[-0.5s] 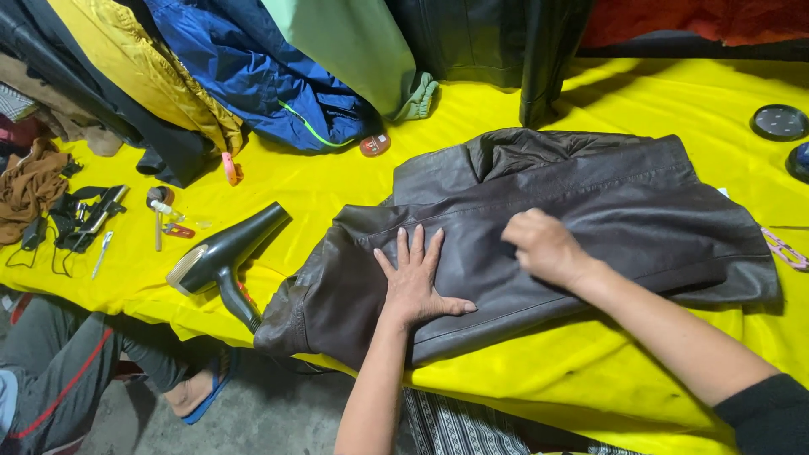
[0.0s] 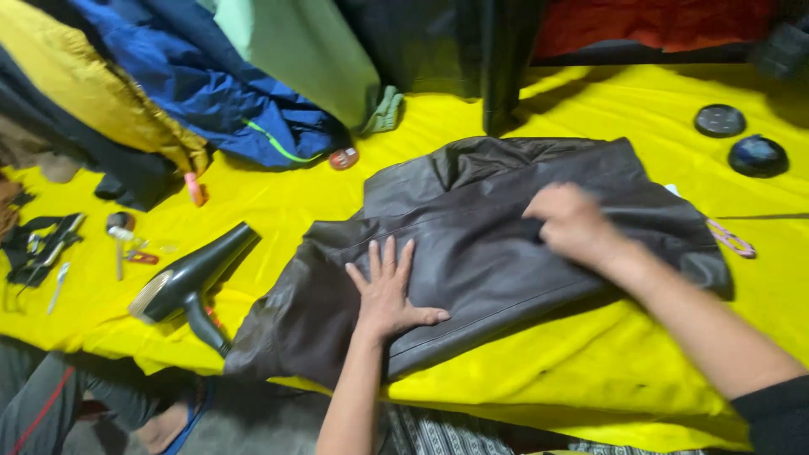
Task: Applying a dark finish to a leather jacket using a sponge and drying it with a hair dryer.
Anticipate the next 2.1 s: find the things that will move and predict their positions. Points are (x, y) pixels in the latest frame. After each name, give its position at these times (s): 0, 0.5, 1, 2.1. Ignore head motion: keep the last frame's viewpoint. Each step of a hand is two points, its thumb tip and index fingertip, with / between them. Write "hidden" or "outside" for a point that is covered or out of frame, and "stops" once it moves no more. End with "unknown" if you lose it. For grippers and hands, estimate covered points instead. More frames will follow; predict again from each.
dark sponge: (532, 227) (799, 139) (792, 135) (728, 128)
right hand: (544, 225)/(528, 210) (802, 151)/outside (779, 154)/(777, 139) (702, 150)/(704, 138)

